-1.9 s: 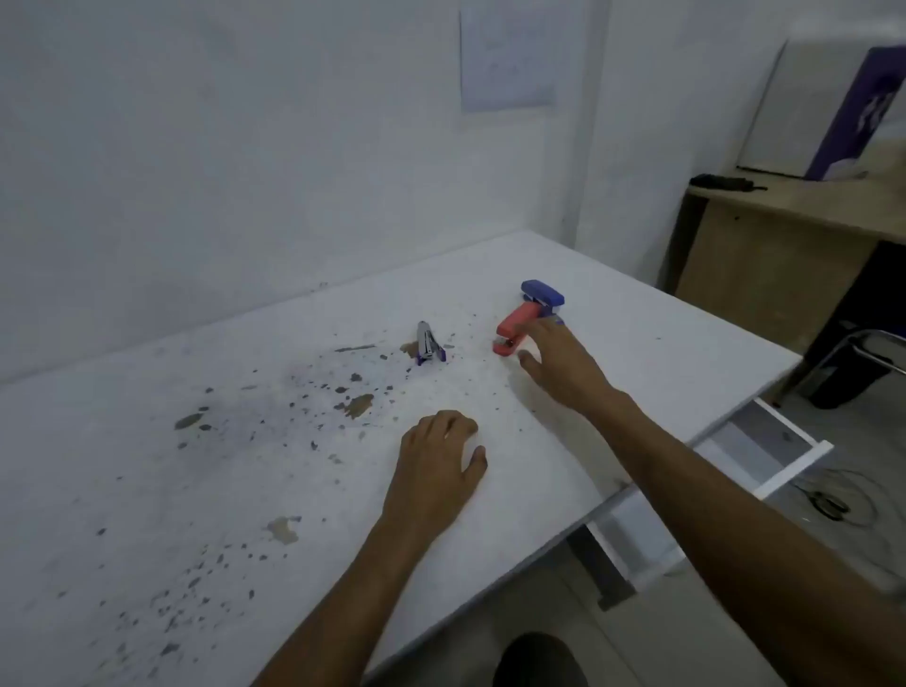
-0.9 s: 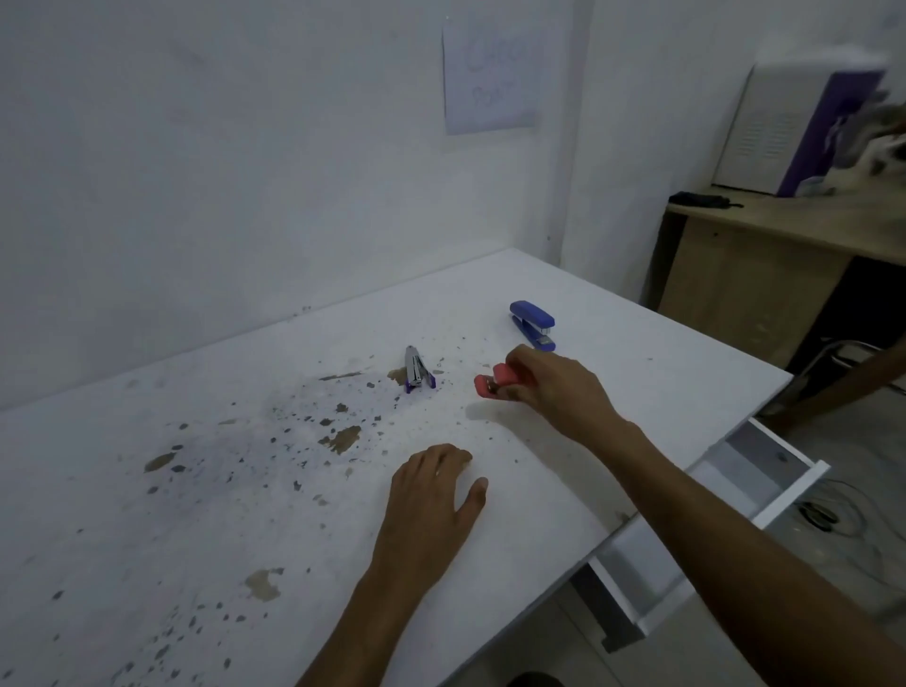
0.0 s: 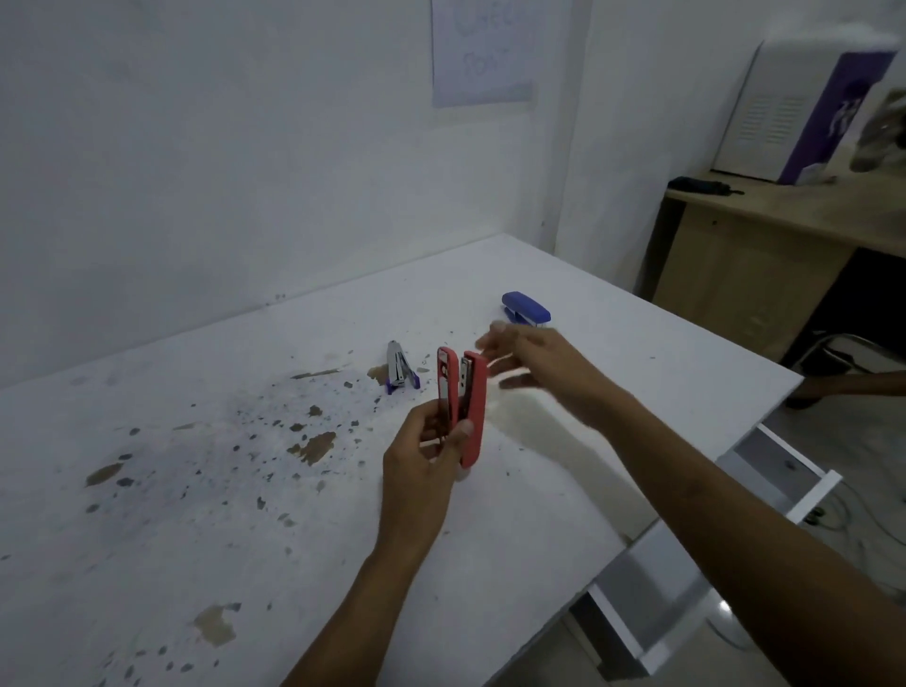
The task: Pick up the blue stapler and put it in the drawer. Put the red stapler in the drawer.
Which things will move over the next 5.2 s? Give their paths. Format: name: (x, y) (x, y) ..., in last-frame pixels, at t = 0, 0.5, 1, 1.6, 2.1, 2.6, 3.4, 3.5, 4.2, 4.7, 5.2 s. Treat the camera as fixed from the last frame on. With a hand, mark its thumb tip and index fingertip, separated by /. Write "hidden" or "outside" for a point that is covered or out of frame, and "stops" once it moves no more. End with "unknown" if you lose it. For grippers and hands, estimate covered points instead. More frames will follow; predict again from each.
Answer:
red stapler: (462, 404) (458, 404) (475, 413) (606, 481) (611, 503) (638, 515) (711, 558) (714, 558) (736, 584) (724, 605) (714, 620)
blue stapler: (525, 310) (518, 311) (602, 393) (799, 512) (724, 466) (728, 494) stops
white desk drawer: (701, 552) (701, 552) (701, 552) (701, 552) (701, 552) (701, 552) (701, 552) (701, 552) (832, 582) (795, 577) (777, 571)
left hand: (471, 420)/(457, 399) (466, 416)/(446, 396) (482, 427)/(460, 402) (613, 525)/(591, 473) (613, 548)/(589, 497) (642, 559)/(615, 513) (729, 594)/(680, 527) (731, 594)/(682, 525) (748, 620)/(700, 543) (733, 623)/(685, 580) (712, 599)/(689, 549)
right hand: (492, 328)/(478, 350) (522, 315)/(528, 305) (621, 383)/(615, 367) (824, 497)/(809, 481) (728, 470)/(726, 457) (773, 515)/(772, 497) (711, 628)/(709, 576) (711, 634)/(704, 583) (753, 626)/(735, 593) (748, 620)/(733, 590) (751, 633)/(735, 599)

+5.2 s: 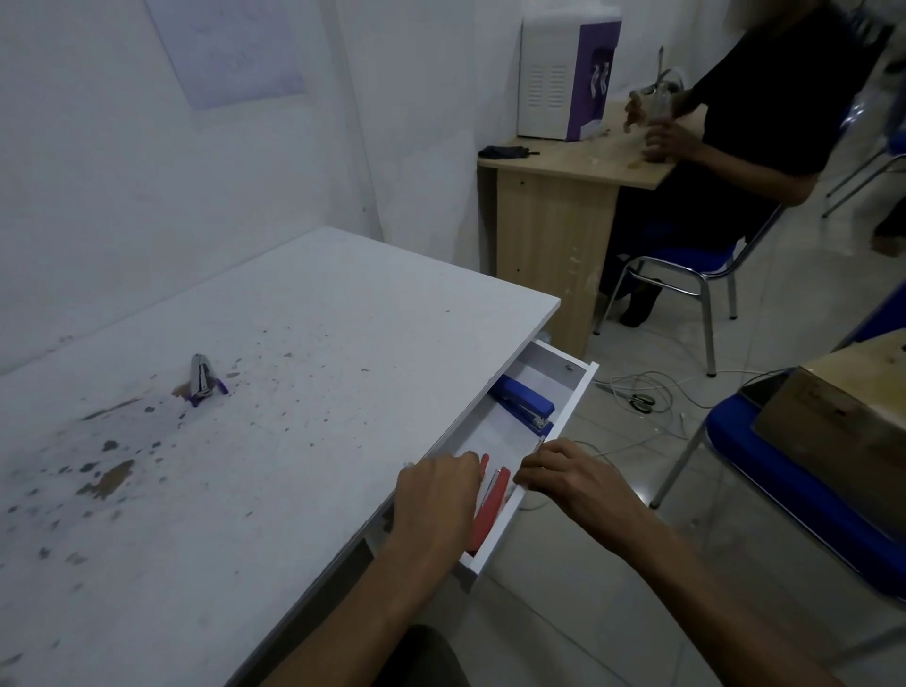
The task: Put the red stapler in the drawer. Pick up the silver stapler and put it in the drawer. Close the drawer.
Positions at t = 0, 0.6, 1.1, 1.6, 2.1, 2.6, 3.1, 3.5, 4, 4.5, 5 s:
red stapler: (486, 504) (455, 496) stops
small silver stapler: (204, 380) (204, 380) (204, 380) (204, 380) (179, 386) (185, 398) (369, 454) (527, 464) (493, 422) (481, 455) (481, 455)
white desk drawer: (507, 450) (484, 453) stops
left hand: (482, 489)/(468, 458) (396, 482)/(379, 457) (394, 481)/(378, 457) (237, 490)/(228, 483) (189, 512)/(177, 487) (180, 512)/(173, 492) (249, 536)/(247, 517) (395, 477)/(387, 456) (399, 469)/(390, 448) (400, 472)/(389, 448) (406, 474)/(391, 442)
right hand: (532, 505)/(516, 484) (515, 499)/(499, 476) (509, 494)/(498, 471) (336, 470)/(335, 474) (182, 403)/(194, 379) (212, 400)/(209, 400) (424, 437)/(414, 437) (561, 463)/(547, 455) (491, 420)/(497, 410) (525, 431)/(524, 421) (543, 469)/(541, 466)

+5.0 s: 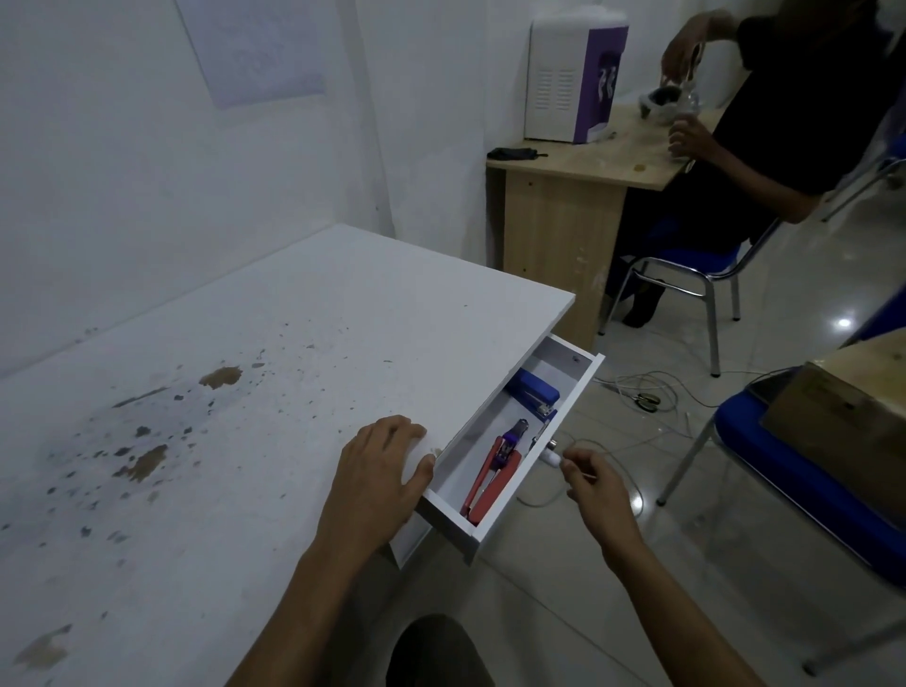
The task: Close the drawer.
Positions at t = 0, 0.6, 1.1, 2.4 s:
white desk drawer: (515, 442) (518, 442) (514, 435) (482, 428)
left hand: (434, 459)/(417, 429) (441, 459)/(427, 419) (443, 452)/(430, 416) (450, 452)/(437, 416)
right hand: (563, 458)/(561, 456) (555, 459)/(545, 457) (536, 439)/(524, 442) (469, 414)/(458, 399)

